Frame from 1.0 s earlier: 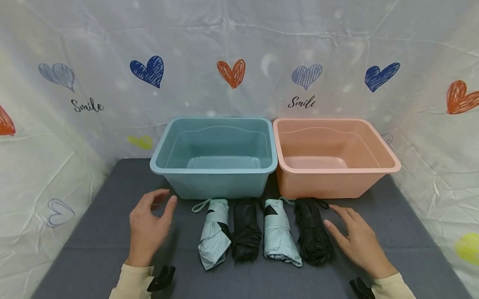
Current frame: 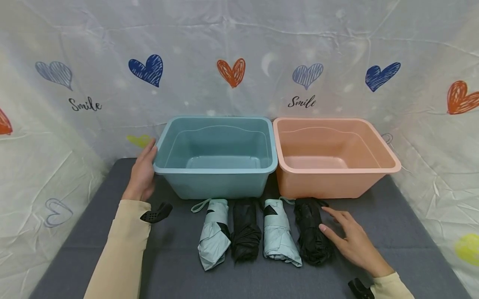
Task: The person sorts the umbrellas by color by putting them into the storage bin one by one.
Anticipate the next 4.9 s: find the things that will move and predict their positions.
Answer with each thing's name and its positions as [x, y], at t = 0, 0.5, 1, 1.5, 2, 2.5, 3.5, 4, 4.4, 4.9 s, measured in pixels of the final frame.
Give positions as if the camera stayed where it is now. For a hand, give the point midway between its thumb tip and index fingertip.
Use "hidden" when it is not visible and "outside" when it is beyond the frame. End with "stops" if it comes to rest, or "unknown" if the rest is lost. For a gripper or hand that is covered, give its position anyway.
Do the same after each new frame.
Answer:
black folded umbrella: [312, 232] [312, 232] [311, 231] [308, 230] [313, 227] [318, 224] [314, 153] [304, 141] [297, 146] [294, 148]
right hand: [304, 213] [296, 216] [287, 218] [279, 219] [285, 217] [293, 216] [293, 142] [282, 129] [273, 138] [268, 142]

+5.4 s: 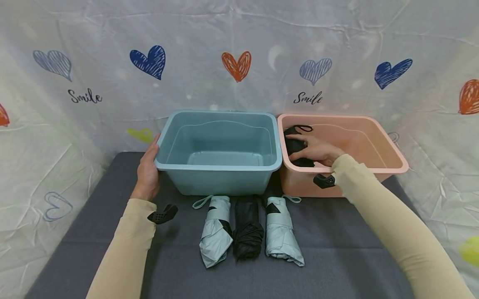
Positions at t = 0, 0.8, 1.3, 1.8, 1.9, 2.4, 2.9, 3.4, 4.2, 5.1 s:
right hand: [272, 147] [273, 152] [273, 154] [277, 145] [279, 144] [286, 145] [288, 167] [280, 197] [260, 220] [249, 222]

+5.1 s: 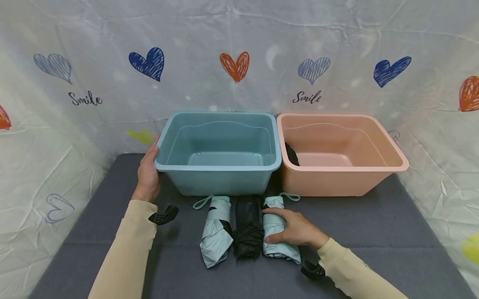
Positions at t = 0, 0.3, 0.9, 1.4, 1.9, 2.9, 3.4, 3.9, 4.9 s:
light blue folded umbrella: [278, 229] [279, 229] [280, 218] [258, 209] [256, 210] [208, 150] [189, 141] [185, 142] [183, 147]
right hand: [249, 221] [252, 221] [255, 211] [235, 201] [231, 203] [186, 141] [168, 130] [166, 132] [167, 144]

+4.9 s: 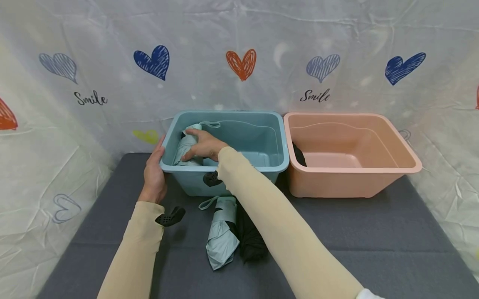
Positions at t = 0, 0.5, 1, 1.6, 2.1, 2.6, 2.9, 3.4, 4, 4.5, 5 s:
light blue folded umbrella: [189, 147] [191, 148] [199, 157] stops
black folded umbrella: [251, 233] [251, 233] [251, 233] [251, 233] [251, 233] [251, 233] [251, 233] [251, 233] [257, 232] [258, 232] [263, 232]
right hand: [172, 144] [171, 145] [169, 142] [172, 133] [190, 135] [223, 165] [236, 189] [240, 210] [230, 219] [229, 219] [237, 217]

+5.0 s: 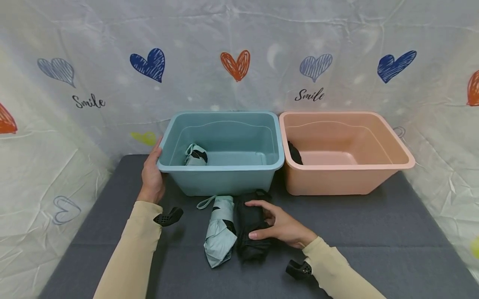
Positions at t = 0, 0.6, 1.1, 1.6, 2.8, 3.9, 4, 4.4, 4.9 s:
black folded umbrella: [253, 227] [264, 221] [276, 213] [302, 176] [312, 142] [307, 148] [304, 149] [304, 150] [308, 156]
right hand: [234, 216] [246, 205] [257, 197] [282, 164] [290, 134] [289, 149] stops

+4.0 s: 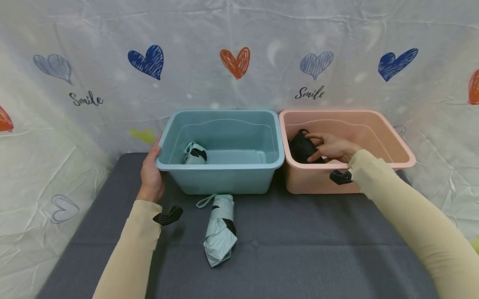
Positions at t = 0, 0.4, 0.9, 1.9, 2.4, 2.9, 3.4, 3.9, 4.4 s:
black folded umbrella: [304, 148] [305, 148] [309, 154] stops
right hand: [289, 147] [290, 148] [289, 148] [287, 136] [273, 148] [242, 192] [215, 214] [202, 214] [191, 218]

